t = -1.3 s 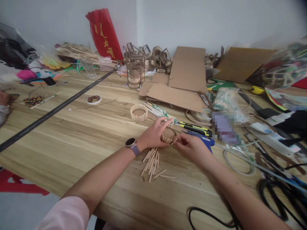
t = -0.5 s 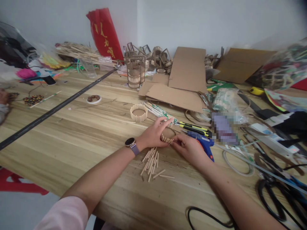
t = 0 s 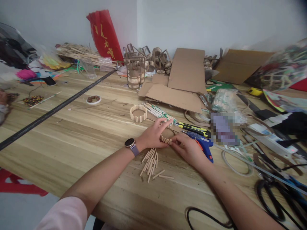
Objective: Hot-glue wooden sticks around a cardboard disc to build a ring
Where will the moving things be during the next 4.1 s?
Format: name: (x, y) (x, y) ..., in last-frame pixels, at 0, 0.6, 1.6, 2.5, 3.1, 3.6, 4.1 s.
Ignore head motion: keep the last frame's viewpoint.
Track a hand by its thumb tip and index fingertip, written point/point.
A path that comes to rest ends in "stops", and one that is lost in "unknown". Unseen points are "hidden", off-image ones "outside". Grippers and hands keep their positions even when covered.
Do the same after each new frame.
blue hot glue gun: (203, 142) (203, 142) (205, 142) (201, 149) (198, 151) stops
right hand: (171, 142)/(170, 145) (177, 140)/(176, 137) (203, 146)/(208, 153) (192, 152)/(192, 160) (188, 154)/(191, 161) (188, 154)/(188, 159) (188, 153)/(188, 158)

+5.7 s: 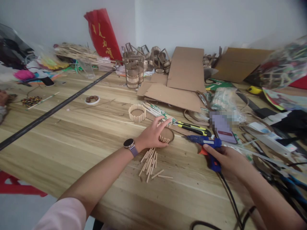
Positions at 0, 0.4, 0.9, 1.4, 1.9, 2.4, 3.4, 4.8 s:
short wooden stick: (165, 177) (165, 177) (170, 170) (176, 162) (172, 140) (171, 141) (171, 141) hidden
right hand: (202, 145)/(212, 160) (186, 163)/(184, 164) (165, 180)/(157, 175) (179, 161)/(174, 164) (173, 139)/(172, 142) (174, 141)/(170, 143) (172, 142)/(169, 142) (175, 139)/(173, 135)

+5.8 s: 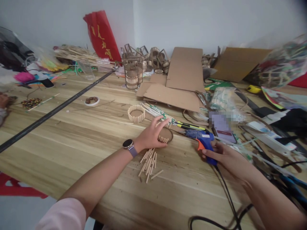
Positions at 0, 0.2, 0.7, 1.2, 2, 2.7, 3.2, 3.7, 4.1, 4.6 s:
blue hot glue gun: (204, 139) (205, 139) (201, 146) (195, 150) (194, 150) (194, 150) (207, 141) (203, 146) stops
short wooden stick: (157, 174) (157, 174) (157, 174) (157, 174) (157, 174) (157, 174) (157, 174) (157, 174) (157, 174) (163, 162)
right hand: (201, 150)/(204, 150) (203, 147)/(204, 150) (190, 150)/(193, 159) (186, 154)/(187, 158) (185, 153)/(186, 157) (185, 153)/(185, 157) (197, 143)/(195, 150) (200, 148)/(211, 161) (167, 172)/(165, 177) (154, 181)/(152, 183)

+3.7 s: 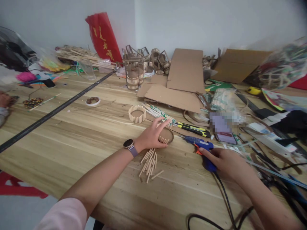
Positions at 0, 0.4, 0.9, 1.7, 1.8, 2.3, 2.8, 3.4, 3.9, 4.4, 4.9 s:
short wooden stick: (157, 174) (157, 174) (164, 162) (172, 146) (172, 146) (171, 145) (171, 145) hidden hidden hidden hidden
left hand: (166, 146)/(171, 120) (166, 147)/(170, 120) (166, 146)/(171, 119) (168, 150)/(173, 121) (167, 149)/(173, 121) (169, 150)/(174, 121) (167, 149)/(174, 122) (167, 150)/(173, 122) (168, 152)/(173, 121) (167, 149)/(173, 121) (167, 149)/(172, 121)
right hand: (200, 149)/(212, 162) (168, 172)/(165, 177) (154, 181)/(152, 183) (174, 148)/(171, 148) (173, 148)/(170, 148) (173, 146)/(170, 148) (172, 145)/(170, 147) (175, 145)/(174, 143) (198, 151)/(209, 157) unknown

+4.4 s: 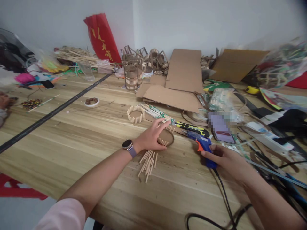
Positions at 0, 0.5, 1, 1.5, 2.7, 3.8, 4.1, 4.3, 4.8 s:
blue hot glue gun: (202, 146) (204, 145) (199, 153) (194, 155) (194, 155) (204, 145) (201, 146) stops

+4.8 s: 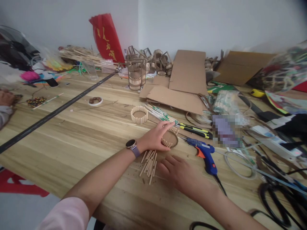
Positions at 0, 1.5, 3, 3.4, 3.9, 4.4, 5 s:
right hand: (164, 168)/(163, 172) (174, 146)/(173, 149) (173, 146)/(173, 149) (173, 146)/(172, 147) (201, 153)/(212, 161) unknown

